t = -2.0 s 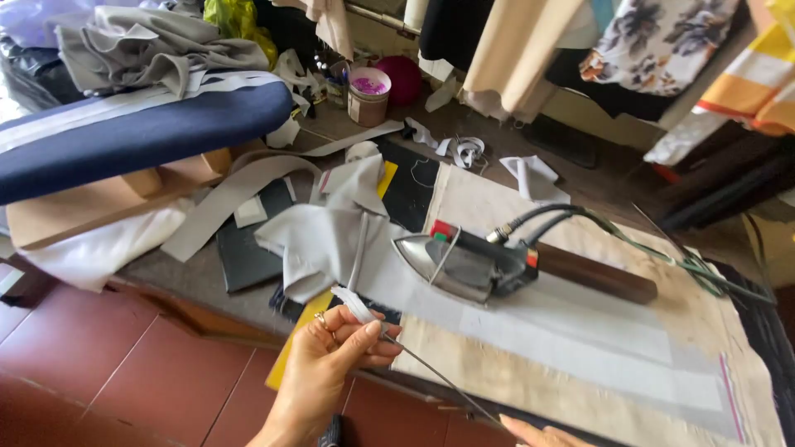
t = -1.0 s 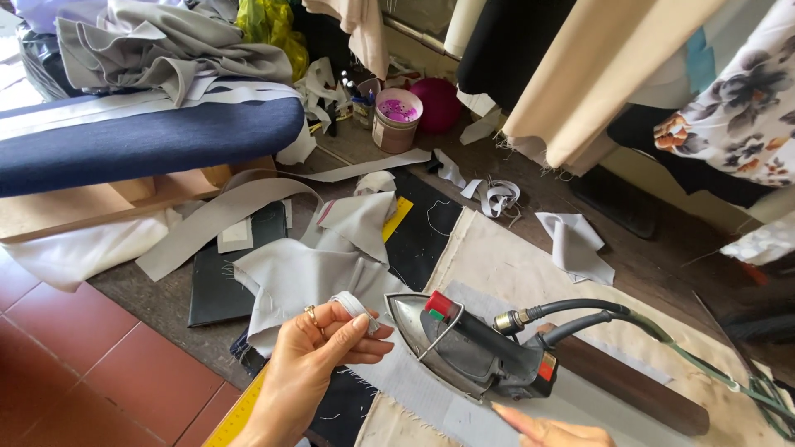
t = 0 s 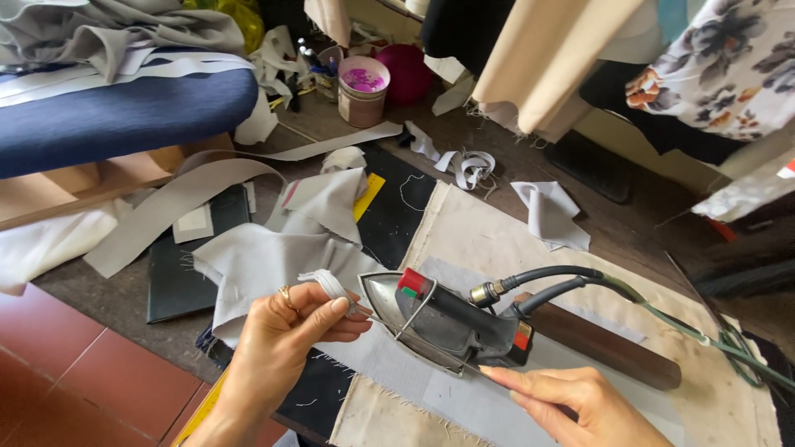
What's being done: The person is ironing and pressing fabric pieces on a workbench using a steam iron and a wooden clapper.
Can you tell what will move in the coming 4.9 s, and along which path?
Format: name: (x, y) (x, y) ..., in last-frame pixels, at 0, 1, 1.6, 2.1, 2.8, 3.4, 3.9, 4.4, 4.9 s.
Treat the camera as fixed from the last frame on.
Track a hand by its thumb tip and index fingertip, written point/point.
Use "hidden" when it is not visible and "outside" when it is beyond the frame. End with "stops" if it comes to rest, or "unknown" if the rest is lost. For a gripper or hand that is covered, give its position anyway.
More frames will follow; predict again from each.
thin metal turning rod: (426, 344) (435, 355) (420, 350) (418, 352) (421, 349) (413, 351) (408, 349) (403, 339) (399, 327)
narrow light grey fabric tube: (329, 284) (333, 279) (336, 280) (330, 275) (325, 274) (330, 273) (325, 272) (328, 252) (321, 263)
left hand: (346, 303)/(354, 314) (349, 290)/(360, 299) (345, 285)/(365, 289) (349, 280)/(366, 284) (342, 283)/(363, 284) (345, 286)/(361, 285) (338, 274)/(366, 286) (340, 269)/(366, 270) (315, 266)/(358, 271)
right hand: (520, 400)/(486, 369) (508, 407)/(473, 381) (492, 409)/(460, 388) (489, 413)/(457, 390) (493, 405)/(464, 387) (486, 417)/(461, 399) (475, 414)/(452, 391) (473, 416)/(454, 398) (470, 387)/(450, 368)

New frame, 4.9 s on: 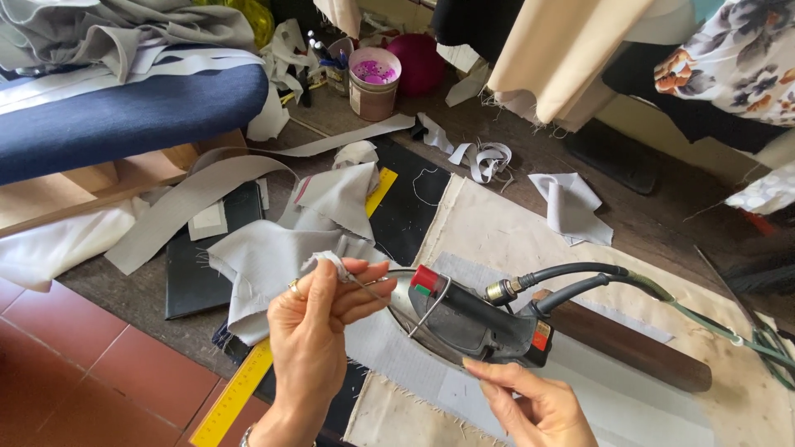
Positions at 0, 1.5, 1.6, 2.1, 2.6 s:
thin metal turning rod: (412, 324) (409, 342) (409, 341) (422, 324) (402, 322)
narrow light grey fabric tube: (332, 261) (321, 225) (319, 227) (344, 236) (317, 249)
left hand: (326, 263)/(369, 268) (306, 242)/(346, 254) (307, 245)/(344, 256) (342, 251)/(380, 243) (330, 255)/(360, 247)
right hand: (485, 387)/(464, 366) (463, 401)/(442, 382) (467, 399)/(446, 380) (497, 395)/(477, 375) (467, 392)/(452, 372)

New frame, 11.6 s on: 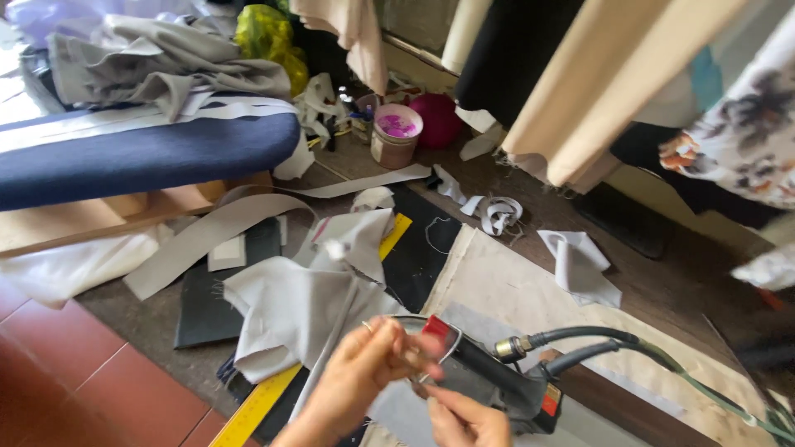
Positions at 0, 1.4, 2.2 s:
thin metal turning rod: (397, 354) (373, 367) (391, 353)
narrow light grey fabric tube: (335, 251) (306, 277) (318, 260)
left hand: (396, 324)/(393, 352) (310, 269)/(327, 301) (319, 255)/(339, 285)
right hand: (430, 401)/(416, 389) (420, 422)/(409, 415) (428, 424)/(421, 397)

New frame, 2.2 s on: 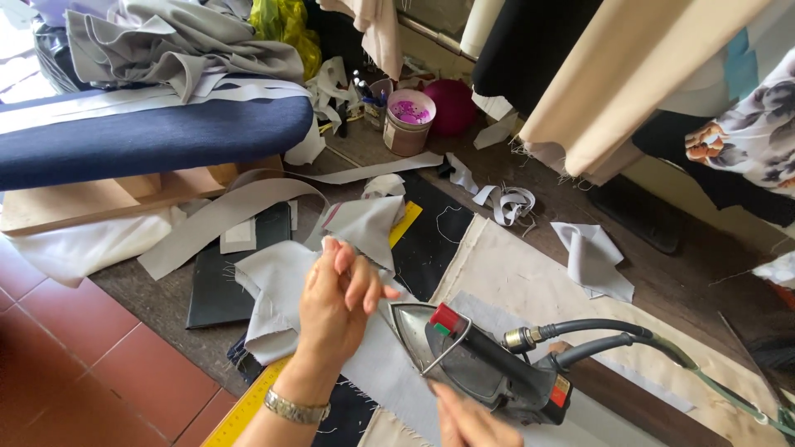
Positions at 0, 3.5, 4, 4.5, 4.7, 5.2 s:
thin metal turning rod: (400, 340) (379, 361) (400, 335) (400, 350) (407, 311) (400, 330)
narrow light grey fabric tube: (329, 245) (325, 265) (348, 246) (343, 255) (352, 227) (343, 239)
left hand: (331, 240)/(350, 271) (325, 260)/(341, 295) (344, 260)/(395, 257) (354, 248)/(356, 290) (425, 310)/(421, 350) (345, 235)/(360, 267)
right hand: (436, 412)/(429, 385) (424, 430)/(407, 403) (452, 385)/(437, 365) (442, 411)/(414, 404) (444, 381)/(434, 392) (451, 401)/(435, 387)

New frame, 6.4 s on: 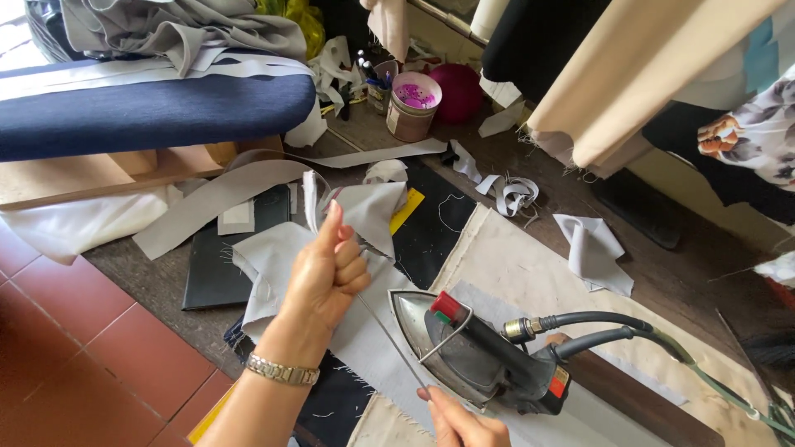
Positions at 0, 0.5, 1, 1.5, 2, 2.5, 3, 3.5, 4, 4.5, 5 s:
thin metal turning rod: (385, 333) (376, 346) (370, 328) (381, 337) (371, 300) (399, 334) (391, 336) (378, 338) (380, 335) (369, 343) (378, 334)
narrow light grey fabric tube: (313, 202) (323, 244) (314, 233) (328, 247) (329, 238) (313, 235) (311, 239) (316, 246) (309, 238) (304, 241) (325, 255)
left hand: (337, 205)/(344, 236) (341, 228)/(340, 253) (369, 257)/(360, 287) (331, 217)/(335, 248) (404, 286)/(391, 313) (332, 242)/(350, 271) (335, 260)/(358, 286) (332, 228)/(339, 262) (322, 243)/(347, 261) (332, 241)/(337, 269) (351, 263)/(359, 290)
right hand: (436, 406)/(425, 393) (416, 406)/(399, 409) (405, 387)/(396, 392) (422, 396)/(404, 400) (412, 381)/(399, 387) (427, 386)/(408, 406) (422, 392)/(402, 407) (419, 403)/(403, 413) (418, 394)/(400, 406) (409, 402)/(389, 412) (408, 382)/(390, 394)

